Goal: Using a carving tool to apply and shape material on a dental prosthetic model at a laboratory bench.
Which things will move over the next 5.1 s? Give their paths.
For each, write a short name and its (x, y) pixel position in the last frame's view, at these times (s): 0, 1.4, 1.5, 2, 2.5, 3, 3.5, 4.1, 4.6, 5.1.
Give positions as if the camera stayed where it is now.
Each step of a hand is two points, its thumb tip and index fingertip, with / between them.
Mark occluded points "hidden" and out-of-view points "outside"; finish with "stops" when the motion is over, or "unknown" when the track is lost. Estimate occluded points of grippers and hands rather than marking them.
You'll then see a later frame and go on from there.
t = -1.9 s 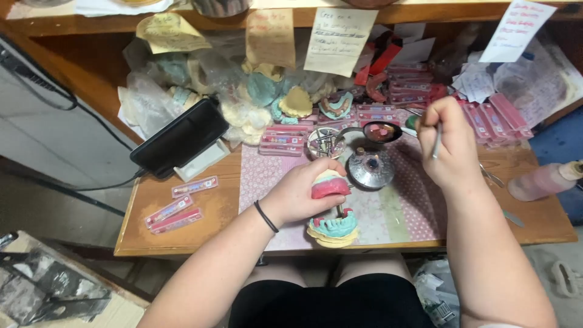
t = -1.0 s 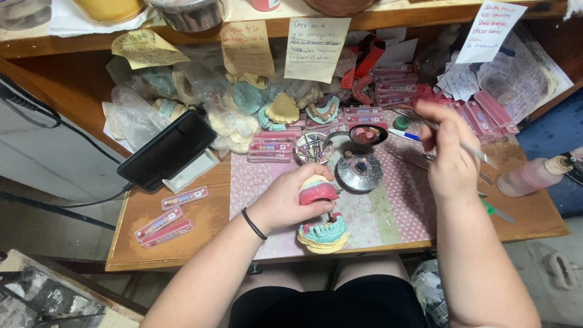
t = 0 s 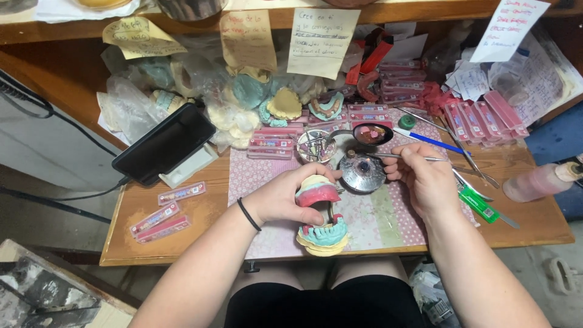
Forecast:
metal wax carving tool: (412, 158) (404, 163) (403, 163) (412, 159) (407, 163) (409, 160) (403, 164) stops
right hand: (405, 150)/(396, 151) (393, 157)/(386, 159) (394, 157)/(387, 159) (409, 152)/(401, 154) (401, 157)/(394, 159) (406, 154)/(398, 155) (396, 158)/(389, 158) stops

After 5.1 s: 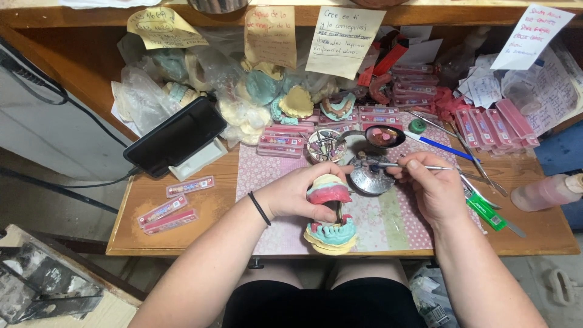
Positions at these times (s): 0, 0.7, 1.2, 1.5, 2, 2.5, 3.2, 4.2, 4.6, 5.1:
metal wax carving tool: (414, 166) (415, 164) (436, 153) (431, 158) (441, 164) (440, 193) (388, 206) (414, 205) (439, 168) (448, 173)
right hand: (408, 162)/(401, 160) (413, 159)/(403, 158) (444, 151)/(434, 144) (439, 158)/(431, 149) (448, 164)/(441, 156) (446, 188)/(433, 182) (385, 203)/(379, 197) (407, 196)/(397, 192) (435, 165)/(427, 156) (449, 174)/(441, 163)

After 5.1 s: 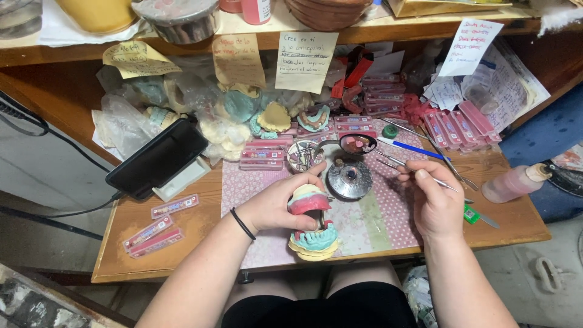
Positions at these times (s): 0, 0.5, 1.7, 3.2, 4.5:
metal wax carving tool: (415, 170) (417, 169) (406, 167) (401, 190) (401, 190)
right hand: (420, 172)/(412, 163) (421, 165)/(408, 156) (374, 191)/(391, 175) (424, 111)/(426, 112) (366, 139)/(367, 127)

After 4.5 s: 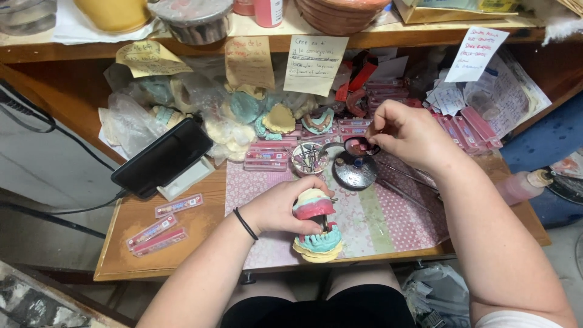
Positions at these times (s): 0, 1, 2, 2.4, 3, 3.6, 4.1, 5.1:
metal wax carving tool: (403, 193) (403, 193) (403, 193) (403, 193) (403, 193) (399, 191) (419, 186) (416, 195)
piece of pink wax: hidden hidden (417, 114) (407, 110) (362, 145) stops
left hand: (321, 238)/(327, 196) (323, 239)/(329, 197) (321, 238)/(328, 197) (321, 238)/(327, 197) (319, 237)/(326, 196) (319, 229)/(325, 198) (320, 219)/(323, 191) (313, 217)/(317, 187)
right hand: (372, 143)/(373, 131) (433, 123)/(431, 120) (425, 107)/(419, 106) (408, 110)/(407, 101) (377, 135)/(371, 126) (418, 204)/(418, 205) (406, 181)/(403, 174) (415, 208)/(416, 172)

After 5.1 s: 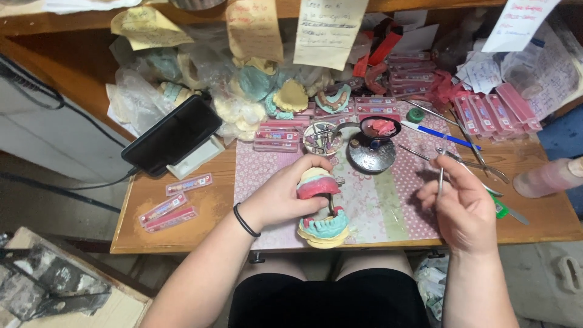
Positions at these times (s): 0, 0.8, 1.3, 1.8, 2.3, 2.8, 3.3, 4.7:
metal wax carving tool: (440, 184) hidden hidden hidden hidden hidden (371, 199) (421, 189)
pink plastic case of denture teeth: (170, 220) (170, 220) (161, 224) (192, 221) (217, 219) (221, 212) (235, 198) (243, 196)
left hand: (325, 204)/(331, 172) (143, 240)/(145, 236) (143, 238)/(145, 231) (175, 235)/(169, 222) (208, 232)/(199, 220) (208, 229)/(198, 213) (179, 216)/(166, 199) (329, 217)/(329, 171)
right hand: (438, 197)/(442, 159) (364, 237)/(358, 231) (185, 240)/(163, 226) (203, 228)/(195, 216) (218, 216)/(218, 213) (229, 209)/(222, 202) (222, 243)/(229, 204) (439, 206)/(428, 200)

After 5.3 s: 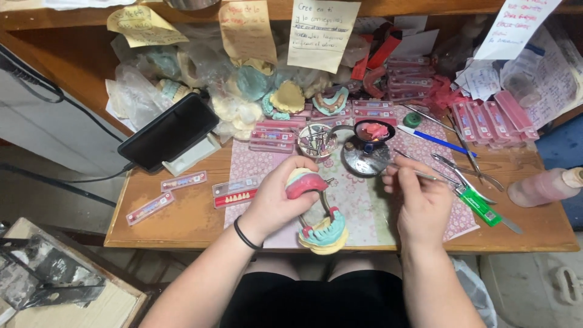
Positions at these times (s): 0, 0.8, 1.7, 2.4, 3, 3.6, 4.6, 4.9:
dental model on articulator: (315, 210) (332, 211) stops
metal wax carving tool: (423, 174) (427, 156) (395, 194) (342, 227) (338, 233) (430, 161) (390, 200) (356, 219)
right hand: (402, 168)/(396, 160) (434, 153)/(423, 150) (410, 197)/(396, 193) (352, 243)/(346, 233) (346, 251)/(339, 240) (446, 157)/(433, 159) (402, 203)/(384, 198) (370, 233)/(360, 222)

